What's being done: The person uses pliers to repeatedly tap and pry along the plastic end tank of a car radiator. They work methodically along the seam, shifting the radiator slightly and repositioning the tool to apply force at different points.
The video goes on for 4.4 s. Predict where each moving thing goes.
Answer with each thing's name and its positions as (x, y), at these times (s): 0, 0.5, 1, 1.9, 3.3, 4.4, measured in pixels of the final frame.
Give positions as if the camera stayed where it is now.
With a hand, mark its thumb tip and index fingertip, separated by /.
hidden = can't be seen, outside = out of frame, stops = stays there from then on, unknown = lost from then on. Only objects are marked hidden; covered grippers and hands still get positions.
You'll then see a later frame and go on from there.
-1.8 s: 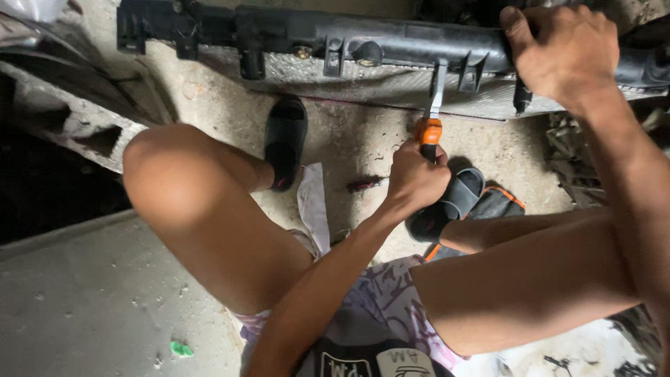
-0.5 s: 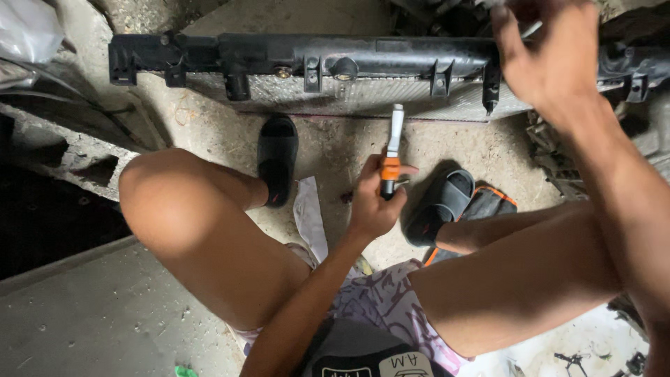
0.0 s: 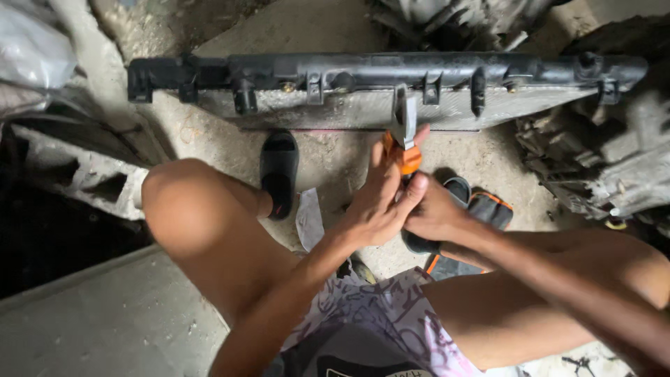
orange-handled pliers: (406, 153) (403, 155) (407, 164) (399, 162) (414, 165) (420, 170)
car radiator with black plastic tank: (385, 84) (386, 84) (388, 95) stops
left hand: (432, 178)/(426, 127) (383, 95)/(383, 49) (377, 112)/(374, 68) (372, 118)/(372, 67) (382, 122)/(385, 73) (378, 124)/(379, 75)
right hand: (395, 211)/(388, 195) (384, 202)/(380, 191) (390, 215)/(387, 201) (381, 209)/(380, 196) (398, 217)/(404, 193) (400, 220)/(400, 208)

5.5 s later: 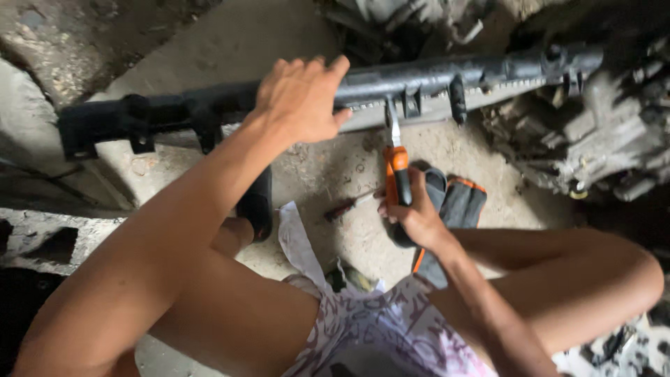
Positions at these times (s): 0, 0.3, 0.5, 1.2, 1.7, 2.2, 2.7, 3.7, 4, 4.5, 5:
orange-handled pliers: (397, 156) (379, 164) (382, 166) (371, 160) (371, 160) (374, 159) (386, 161) (366, 159) stops
left hand: (345, 118)/(336, 70) (345, 116)/(339, 63) (344, 118)/(338, 62) (340, 124)/(333, 58) (330, 121)/(321, 76) (332, 119)/(325, 71) (341, 117)/(336, 73) (335, 121)/(327, 62) stops
right hand: (390, 210)/(397, 183) (376, 213)/(372, 202) (371, 214)/(367, 205) (363, 212)/(360, 203) (362, 205)/(358, 183) (367, 201)/(360, 171) (374, 213)/(370, 193) (358, 202)/(347, 187) (353, 206)/(342, 190) (357, 204)/(346, 184) (354, 198)/(360, 158)

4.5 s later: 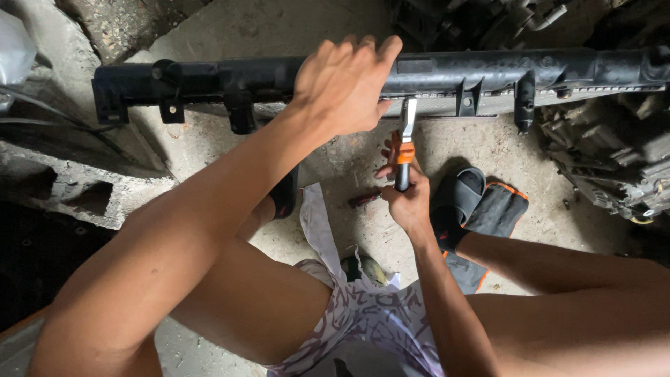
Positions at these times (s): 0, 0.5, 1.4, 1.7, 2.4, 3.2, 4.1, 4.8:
orange-handled pliers: (404, 150) (403, 148) (428, 155) (425, 147) (400, 143) (407, 154) (398, 144) (388, 150)
left hand: (376, 103)/(379, 40) (377, 103)/(381, 36) (393, 101)/(397, 50) (391, 98)/(402, 34) (386, 103)/(387, 34) (387, 102)/(396, 45) (377, 105)/(394, 30) (369, 111)/(390, 37)
right hand: (387, 193)/(379, 171) (385, 187)/(397, 145) (408, 213)/(409, 189) (407, 194)/(418, 163) (387, 178)/(386, 163) (388, 200)/(387, 181) (383, 179)/(374, 161) (377, 185)/(367, 146)

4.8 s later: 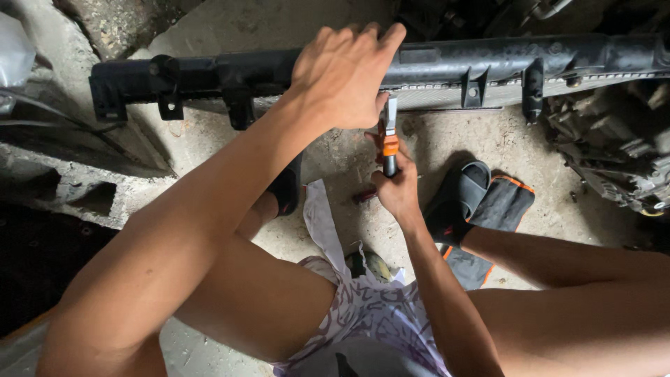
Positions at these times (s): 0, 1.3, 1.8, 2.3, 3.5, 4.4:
left hand: (369, 103)/(389, 25) (377, 97)/(394, 20) (379, 97)/(394, 20) (381, 95)/(393, 20) (378, 95)/(391, 24) (361, 96)/(393, 24)
right hand: (380, 178)/(369, 139) (379, 170)/(387, 144) (374, 193)/(377, 168) (380, 187)/(382, 163) (377, 179)/(380, 157) (383, 200)/(382, 179)

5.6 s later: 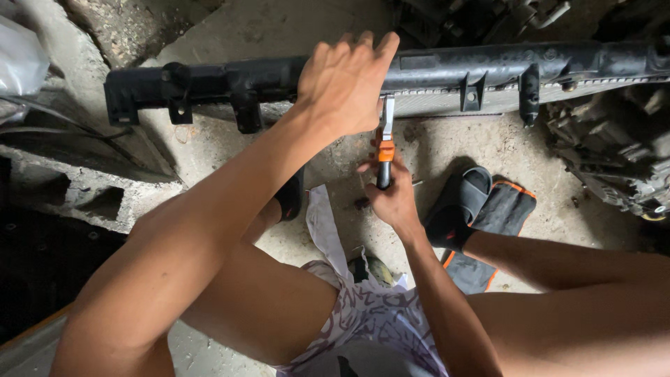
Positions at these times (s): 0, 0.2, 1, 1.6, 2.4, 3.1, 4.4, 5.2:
left hand: (360, 107)/(384, 30) (356, 109)/(382, 32) (365, 100)/(382, 35) (364, 102)/(387, 31) (347, 110)/(384, 31) (345, 110)/(374, 41) (347, 105)/(375, 29) (389, 148)/(369, 130)
right hand: (372, 187)/(363, 167) (372, 189)/(371, 169) (380, 201)/(382, 180) (372, 184)/(362, 163) (371, 175)/(371, 157) (363, 166)/(366, 158) (373, 194)/(378, 183) (366, 168)/(377, 145)

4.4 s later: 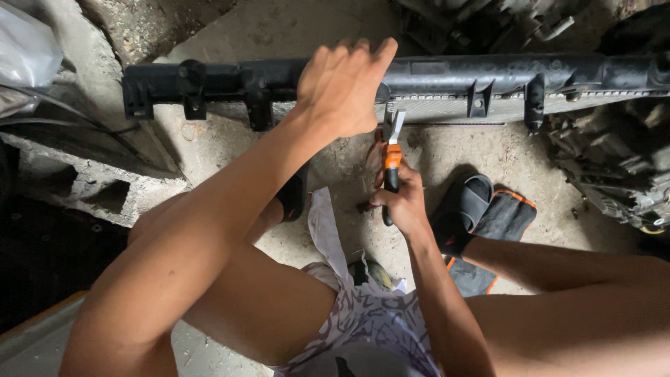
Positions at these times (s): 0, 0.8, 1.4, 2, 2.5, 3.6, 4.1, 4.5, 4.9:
left hand: (352, 110)/(383, 37) (393, 153)/(373, 135) (400, 167)/(377, 149) (365, 112)/(388, 34) (383, 102)/(393, 31) (374, 105)/(380, 39) (355, 108)/(376, 43) (354, 95)/(371, 53) (351, 99)/(369, 50)
right hand: (375, 199)/(380, 188) (368, 173)/(380, 150) (368, 194)/(374, 170) (377, 199)/(376, 172) (381, 196)/(396, 158) (380, 179)/(378, 168) (386, 180)/(397, 165) (384, 158)/(384, 151) (364, 132)/(364, 130)

